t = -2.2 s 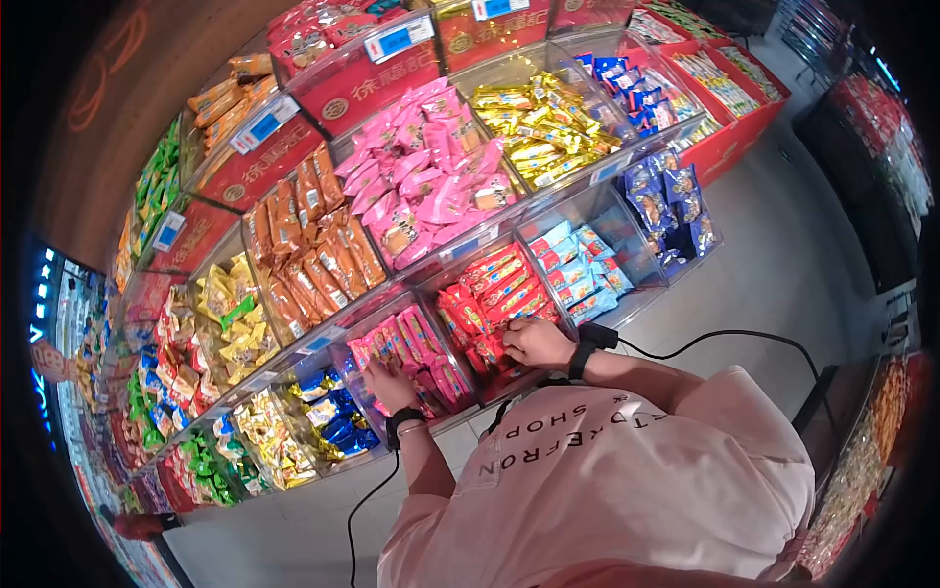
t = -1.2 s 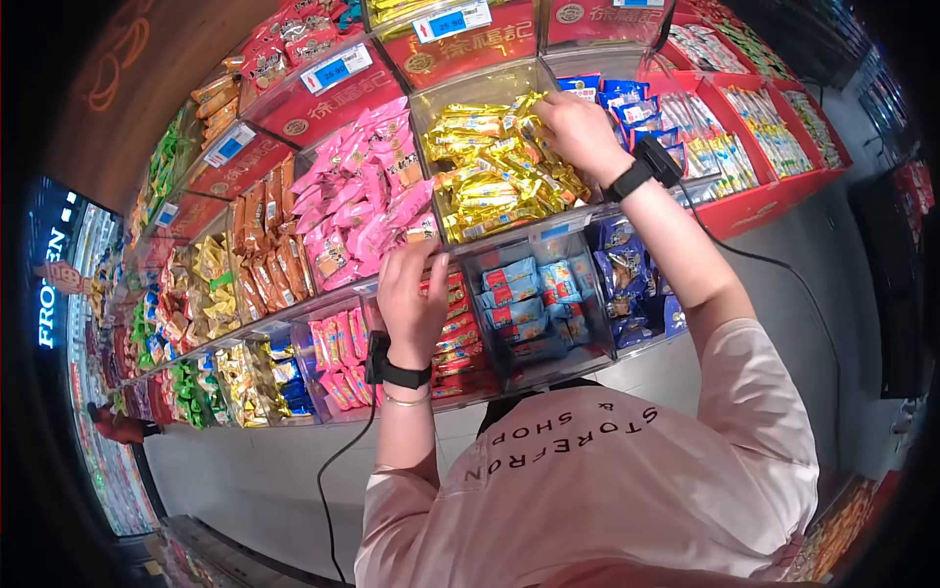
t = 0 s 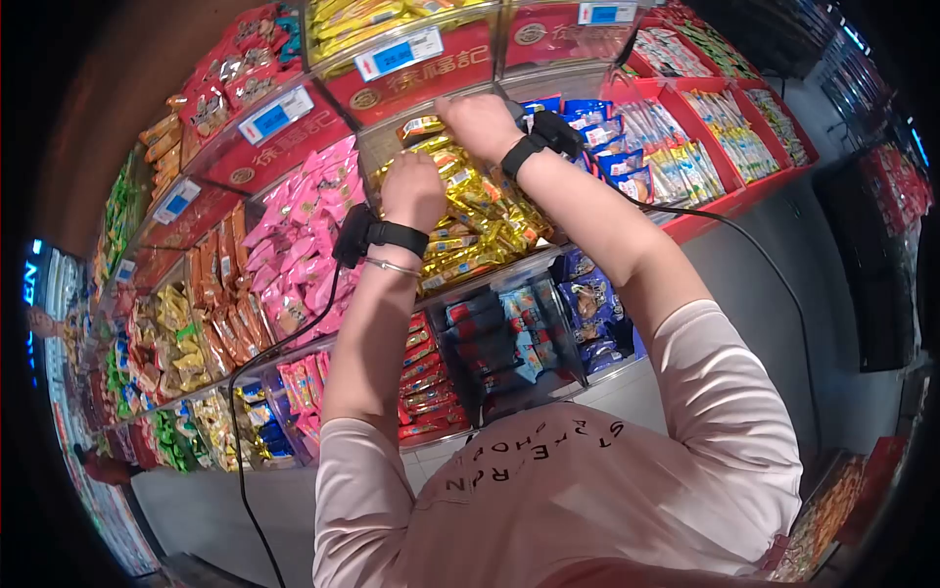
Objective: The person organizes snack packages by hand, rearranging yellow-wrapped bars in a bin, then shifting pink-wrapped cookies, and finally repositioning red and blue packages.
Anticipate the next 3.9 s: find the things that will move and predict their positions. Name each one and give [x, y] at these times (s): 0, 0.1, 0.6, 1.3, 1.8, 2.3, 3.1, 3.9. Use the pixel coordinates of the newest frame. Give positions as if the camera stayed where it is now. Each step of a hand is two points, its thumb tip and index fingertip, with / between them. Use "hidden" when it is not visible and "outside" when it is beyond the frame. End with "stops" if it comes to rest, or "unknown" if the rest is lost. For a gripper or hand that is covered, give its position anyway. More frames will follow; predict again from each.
yellow-wrapped snack bar: [421, 128] [410, 132] [392, 155] [406, 156] stops
yellow-wrapped snack bar: hidden hidden hidden [445, 189] [396, 151] [408, 141] stops
left hand: [438, 180]/[424, 168] [454, 210]/[435, 194] [337, 299]/[319, 283] [362, 286]/[341, 275] stops
right hand: [449, 129]/[453, 115] [439, 127]/[437, 120] [417, 142]/[415, 142] [467, 208]/[471, 191] [418, 146]/[410, 142] [469, 203]/[475, 185] [429, 186]/[426, 175] [479, 234]/[482, 216]

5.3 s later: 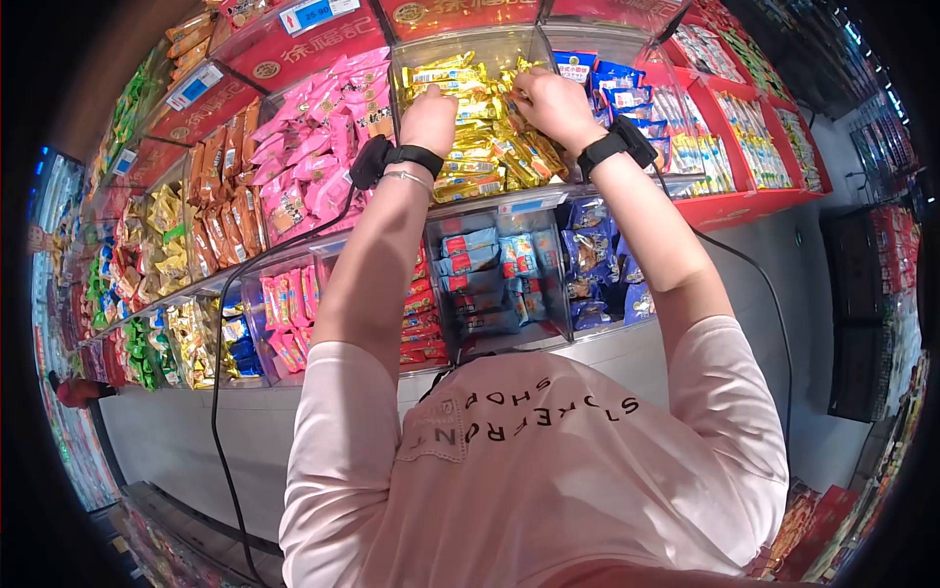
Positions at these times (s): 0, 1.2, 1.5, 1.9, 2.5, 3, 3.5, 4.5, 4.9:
yellow-wrapped snack bar: hidden [508, 79] [506, 81] [506, 81] [490, 75] [465, 114] [460, 146] [468, 146] hidden
left hand: [445, 118]/[447, 110] [467, 164]/[453, 137] [475, 164]/[457, 149] [471, 165]/[458, 155] [469, 165]/[462, 166] [472, 187]/[459, 194] [493, 179]/[469, 190] [481, 172]/[455, 160] [481, 172]/[456, 163]
right hand: [520, 99]/[523, 91] [514, 111]/[518, 105] [512, 109]/[522, 97] [512, 122]/[523, 104] [515, 107]/[517, 71] [493, 132]/[486, 104] [491, 147]/[484, 123] [543, 124]/[545, 121] [522, 180]/[534, 154]

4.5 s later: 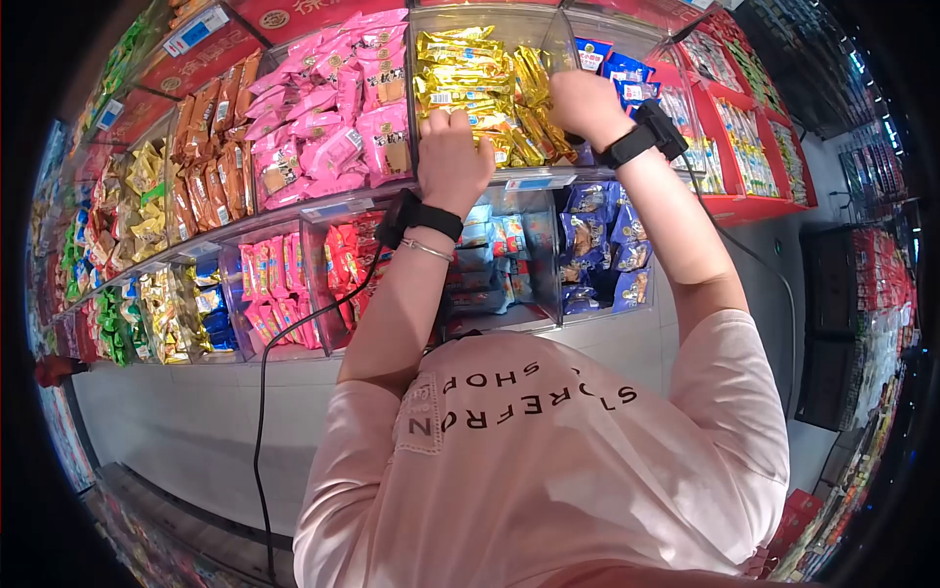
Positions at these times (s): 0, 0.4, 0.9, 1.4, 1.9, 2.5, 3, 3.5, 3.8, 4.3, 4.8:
yellow-wrapped snack bar: hidden hidden hidden [517, 124] [524, 118] [460, 66] [464, 68] [460, 61] [455, 58] stops
left hand: [493, 145]/[466, 131] [491, 145]/[466, 134] [493, 143]/[467, 136] [493, 143]/[468, 140] [494, 145]/[468, 140] [492, 144]/[466, 137] [493, 143]/[464, 119] [493, 145]/[465, 118] [493, 144]/[468, 114] stops
right hand: [559, 104]/[560, 102] [529, 158]/[542, 134] [523, 156]/[537, 138] [534, 155]/[541, 135] [541, 141]/[552, 121] [483, 96]/[480, 57] [487, 78]/[489, 64] [491, 65]/[483, 56] [488, 72]/[478, 63] [486, 44]/[499, 22] [474, 84]/[494, 79]

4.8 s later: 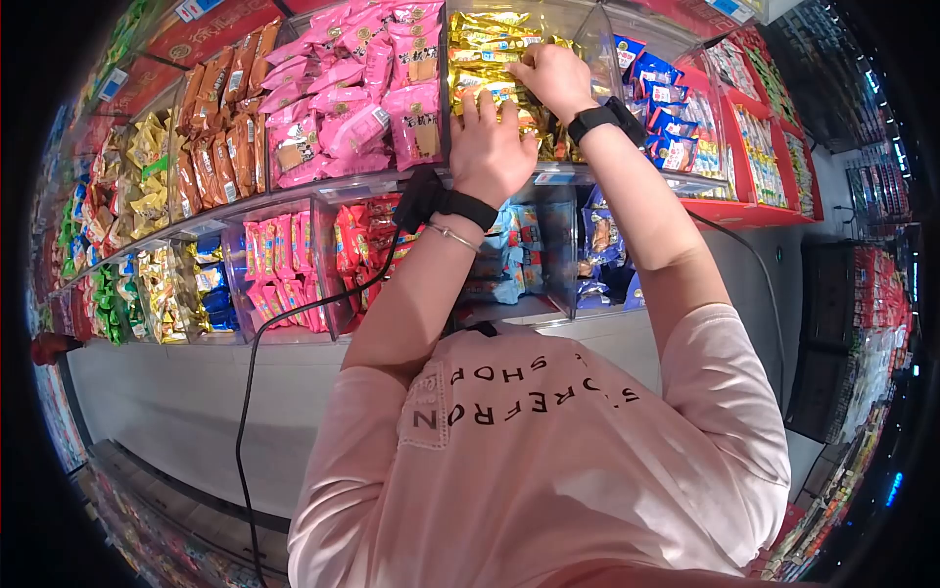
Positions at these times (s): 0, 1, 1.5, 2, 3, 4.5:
yellow-wrapped snack bar: hidden hidden hidden hidden [555, 58] [512, 17]
left hand: [527, 133]/[506, 100] [526, 134]/[506, 108] [526, 135]/[505, 113] [527, 135]/[505, 116] [526, 134]/[505, 120] [526, 134]/[506, 100]
right hand: [509, 71]/[528, 68] [524, 45]/[543, 29] [513, 35]/[535, 24] [594, 47]/[596, 47] [562, 76]/[564, 74] [528, 31]/[537, 7]

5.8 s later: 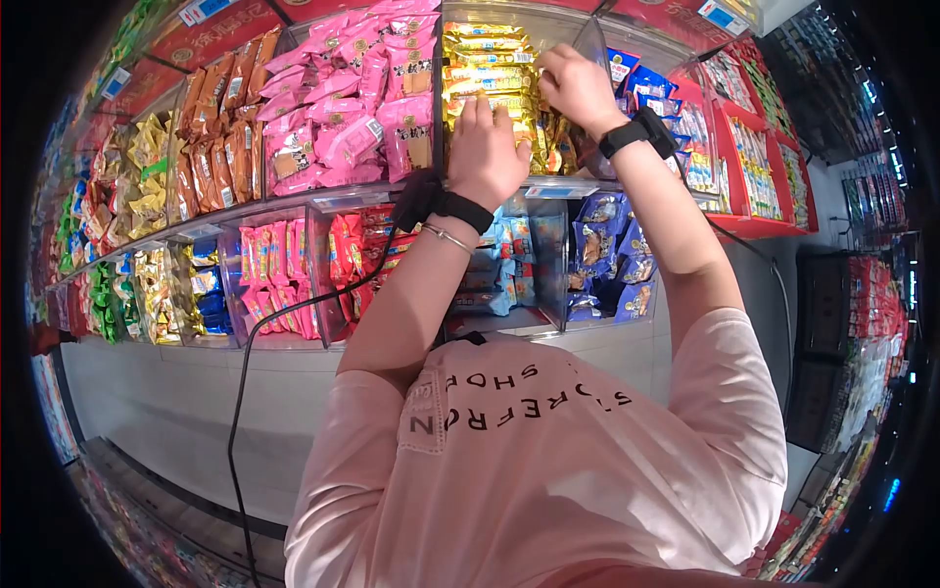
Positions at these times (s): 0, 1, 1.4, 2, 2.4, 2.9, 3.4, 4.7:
right hand: [541, 83]/[540, 72] [509, 33]/[525, 45] [515, 72]/[526, 64] [536, 148]/[537, 144] [564, 100]/[568, 102] [550, 102]/[549, 86] [556, 94]/[556, 93] [542, 128]/[557, 116]

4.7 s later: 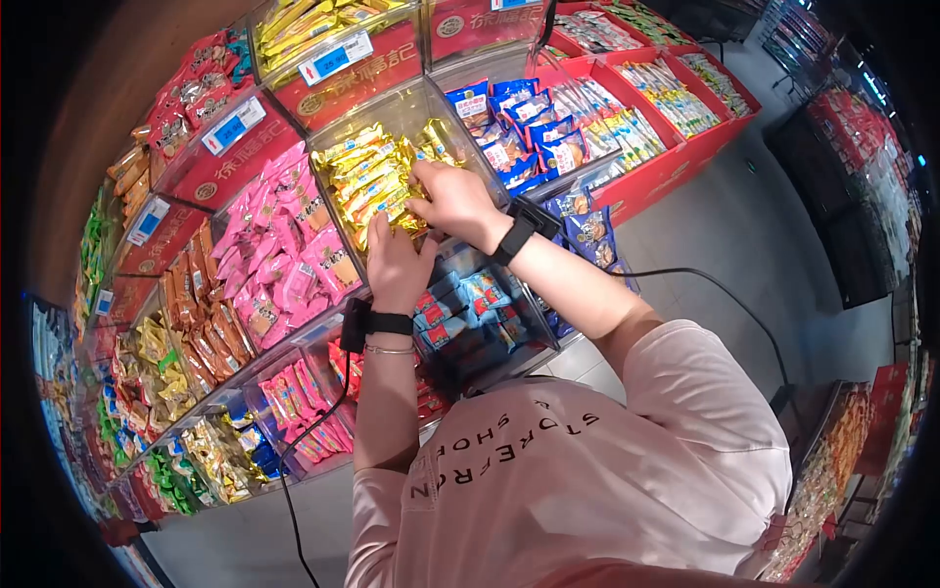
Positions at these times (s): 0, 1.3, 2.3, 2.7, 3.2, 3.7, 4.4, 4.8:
left hand: [433, 236]/[402, 232] [379, 214]/[381, 207] [473, 190]/[459, 190] [470, 195]/[461, 192] [441, 134]/[426, 140] [398, 229]/[400, 224] [300, 232]/[271, 230] [283, 216]/[256, 214]
right hand: [414, 203]/[422, 186] [493, 280]/[500, 277] [535, 290]/[542, 286] [573, 303]/[580, 299] [564, 298]/[570, 295] [530, 295]/[537, 291] [519, 313]/[523, 307] [488, 340]/[495, 337]

